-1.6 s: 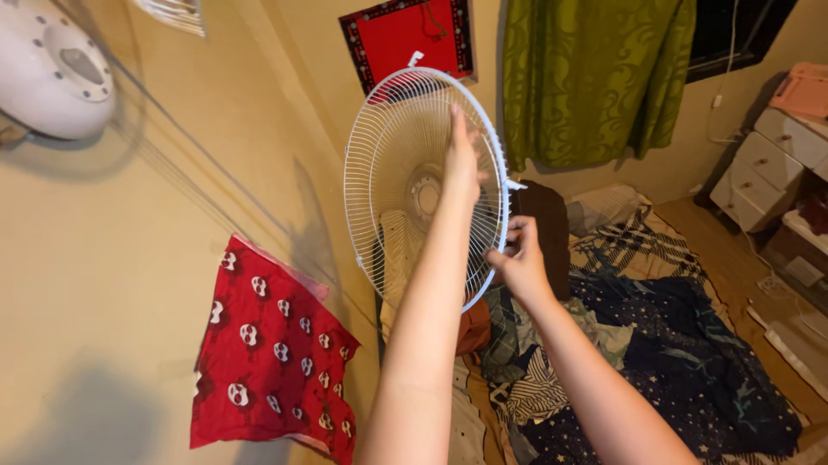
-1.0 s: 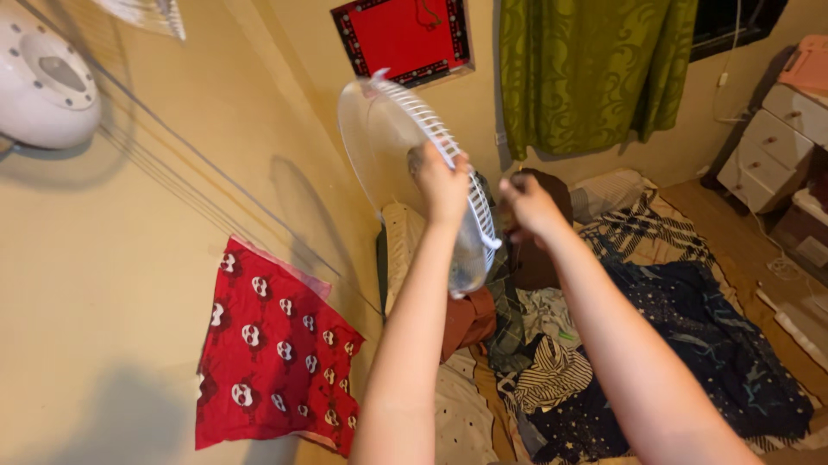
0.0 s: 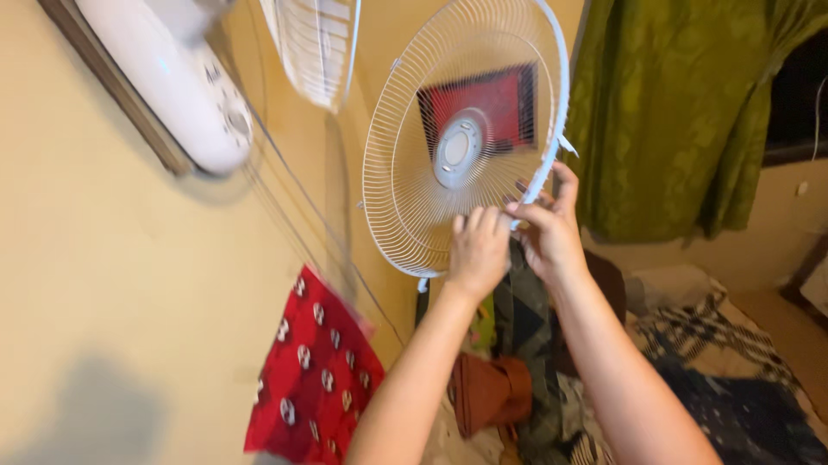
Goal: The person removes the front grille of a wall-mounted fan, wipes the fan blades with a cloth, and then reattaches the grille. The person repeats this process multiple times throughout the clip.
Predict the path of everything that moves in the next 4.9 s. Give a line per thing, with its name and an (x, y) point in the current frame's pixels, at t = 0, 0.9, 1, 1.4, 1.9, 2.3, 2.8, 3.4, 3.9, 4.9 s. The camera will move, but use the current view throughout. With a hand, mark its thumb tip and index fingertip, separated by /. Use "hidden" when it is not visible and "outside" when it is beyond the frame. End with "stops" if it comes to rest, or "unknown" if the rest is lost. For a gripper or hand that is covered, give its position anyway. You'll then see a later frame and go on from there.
white wire front fan grille: (458, 147) outside outside outside outside outside outside outside outside outside
left hand: (501, 240)/(506, 221) outside outside (458, 3)/outside (463, 33)/outside (427, 94)/outside (415, 106)/outside (373, 77)/outside outside (458, 25)/outside
right hand: (516, 205)/(550, 164) outside outside outside outside outside outside outside outside outside

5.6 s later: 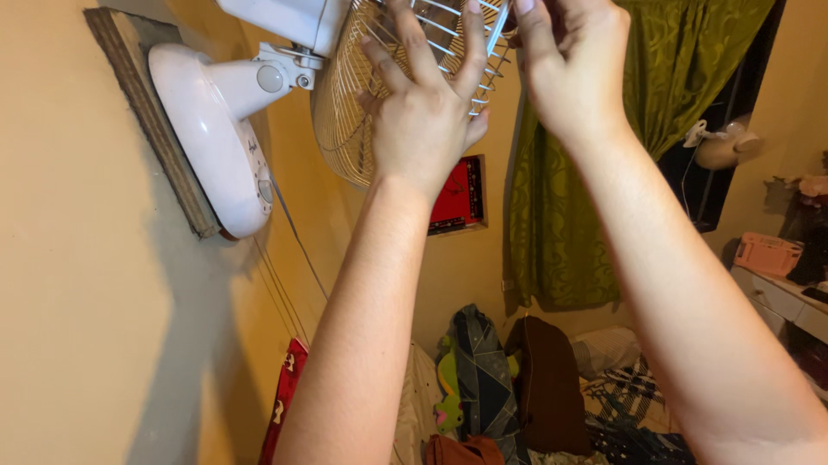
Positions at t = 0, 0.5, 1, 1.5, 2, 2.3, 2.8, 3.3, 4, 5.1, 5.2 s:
white wire front fan grille: (498, 32) (498, 45) (486, 55) (491, 105) (476, 126) (460, 137) (468, 145) (478, 140) (456, 78) (503, 98) (503, 97)
left hand: (481, 108)/(471, 4) (480, 113)/(473, 16) (480, 122)/(463, 21) (371, 213)/(343, 189) (374, 223)/(353, 206) (364, 205)/(349, 199) (371, 204)/(349, 200) (360, 207)/(342, 171) (363, 183)/(357, 163) (354, 156)/(355, 147) (356, 156)/(358, 147)
right hand: outside/(515, 8) outside/(524, 5) (521, 31)/(538, 22) (428, 170)/(445, 140) (390, 198)/(420, 143) (390, 188)/(419, 139) (400, 194)/(424, 148) (398, 189)/(432, 132) (401, 148)/(431, 59) (369, 168)/(370, 165) (373, 160)/(371, 156)

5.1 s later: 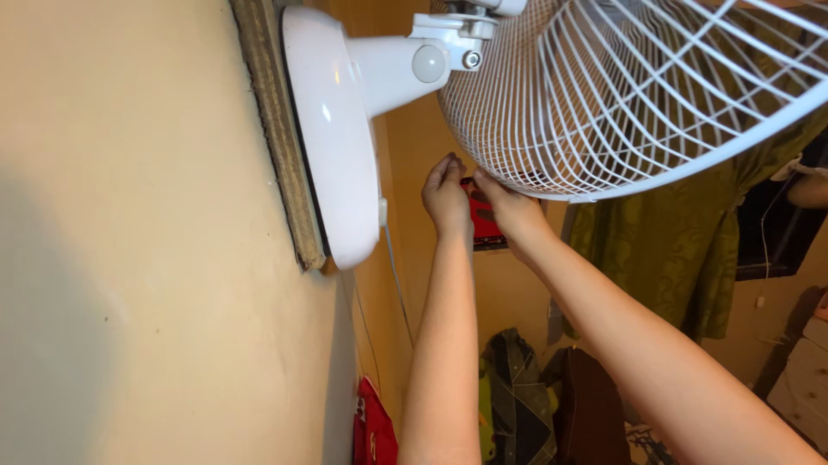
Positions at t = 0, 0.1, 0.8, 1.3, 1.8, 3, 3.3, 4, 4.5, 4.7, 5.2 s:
white wire front fan grille: (673, 116) (665, 114) (683, 109) (672, 111) (689, 122) (699, 121) (708, 122) (713, 126) (698, 124) (689, 115) (689, 115)
white wall fan: (466, 26) (466, 26) (466, 26) (466, 26) (466, 26) (466, 26) (466, 26) (466, 26) (466, 26) (466, 26) outside
left hand: (452, 161)/(451, 151) (451, 160)/(452, 150) (427, 114)/(429, 102) (424, 117)/(420, 103) (442, 107)/(449, 111) (450, 102)/(460, 83) (450, 94)/(463, 87) (448, 100)/(457, 86) (434, 137)/(442, 134) (438, 138)/(434, 132) (435, 16)/outside
right hand: (480, 179)/(477, 175) (481, 169)/(477, 165) (476, 167)/(465, 156) (470, 162)/(460, 151) (478, 162)/(475, 154) (499, 177)/(507, 162) (499, 180)/(501, 167) (496, 184)/(497, 173) (495, 186)/(499, 168) (488, 206)/(492, 204) (534, 121)/(528, 73)

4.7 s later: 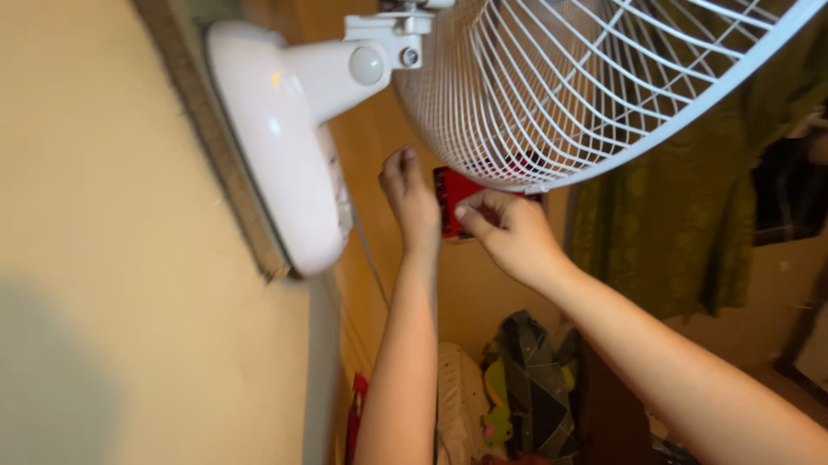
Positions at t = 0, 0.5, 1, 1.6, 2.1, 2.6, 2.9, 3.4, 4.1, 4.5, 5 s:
white wire front fan grille: (653, 103) (653, 103) outside (609, 159) (692, 13) (625, 54) (626, 74) (591, 115) (509, 181) stops
white wall fan: (401, 26) outside outside outside outside outside outside (384, 13) (204, 301) stops
gray power cord: (373, 271) (373, 271) (373, 271) (373, 271) (373, 271) (373, 271) (373, 271) (373, 271) (373, 271) (355, 331) (353, 374)
left hand: (407, 148)/(404, 141) (366, 35)/outside (386, 63)/outside outside outside outside (785, 77)/outside (669, 179)/outside (331, 370)/(316, 353) (365, 361)/(342, 344) (347, 378)/(361, 375)
right hand: (461, 214)/(467, 210) (459, 142)/(447, 92) (449, 130)/(464, 69) outside unknown

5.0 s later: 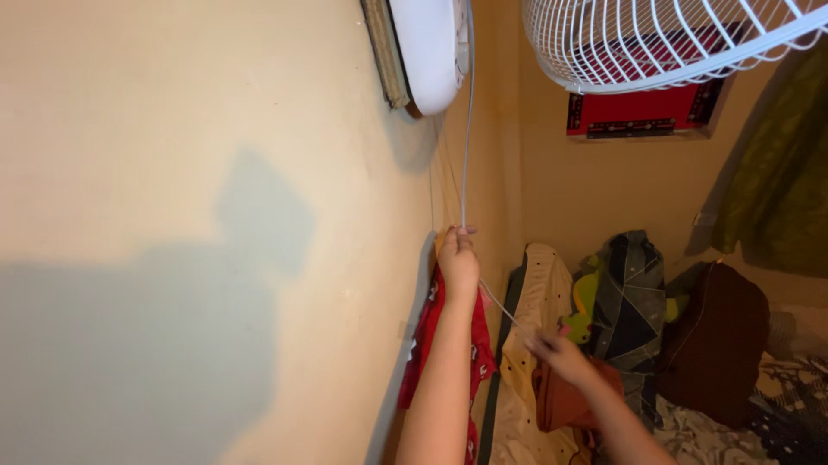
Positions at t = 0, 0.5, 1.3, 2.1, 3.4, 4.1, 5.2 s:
white wire front fan grille: (699, 52) (699, 52) (699, 52) (699, 52) (699, 52) outside outside
white wall fan: (433, 39) (433, 39) (433, 39) (433, 39) (433, 39) outside outside
gray power cord: (464, 232) (522, 261) (531, 267) (516, 267) (546, 250) (580, 250) (580, 250)
left hand: (462, 230)/(474, 232) (528, 254)/(535, 255) (523, 244)/(529, 264) (497, 254)/(464, 255) (557, 257)/(546, 253) (715, 147)/(619, 18) outside
right hand: (528, 343)/(527, 344) (560, 270)/(557, 261) (558, 251)/(549, 255) (572, 280)/(565, 275) (554, 295)/(550, 280) (786, 90)/outside outside

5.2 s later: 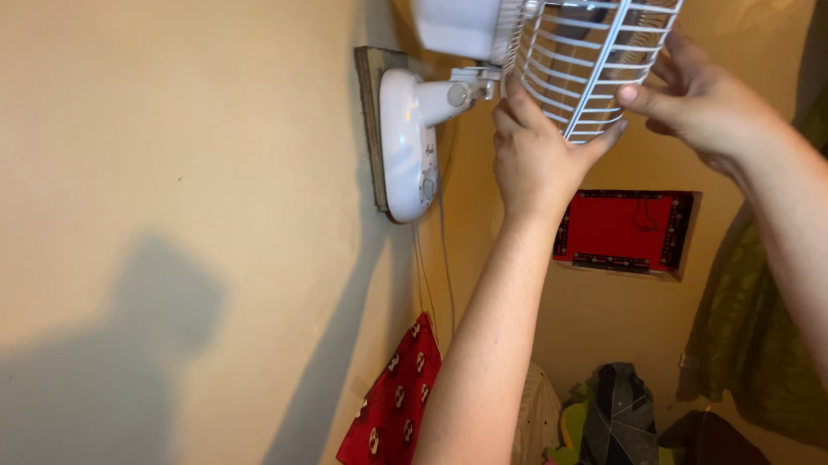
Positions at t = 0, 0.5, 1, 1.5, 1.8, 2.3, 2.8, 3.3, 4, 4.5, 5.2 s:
white wire front fan grille: (627, 58) (650, 90) (598, 172) (598, 172) (598, 172) (598, 172) (598, 172) (598, 172) (598, 172) (633, 159) (669, 135)
white wall fan: (479, 32) (488, 50) (398, 136) (398, 136) (398, 136) (398, 136) (398, 136) (398, 136) (398, 136) (479, 112) (504, 92)
left hand: (618, 127)/(505, 73) (576, 192)/(499, 113) (410, 237)/(385, 204) (414, 227)/(383, 185) (411, 227)/(386, 187) (415, 229)/(391, 187) (419, 230)/(394, 188) (419, 232)/(394, 185) (487, 244)/(484, 203) (564, 198)/(543, 206) (566, 206)/(545, 212)
right hand: (620, 98)/(659, 20) (617, 138)/(683, 77) (475, 243)/(473, 246) (441, 210)/(411, 212) (439, 204)/(411, 208) (443, 205)/(420, 207) (446, 204)/(426, 202) (445, 199)/(428, 193) (538, 214)/(552, 200) (601, 202)/(659, 159) (612, 165)/(707, 105)

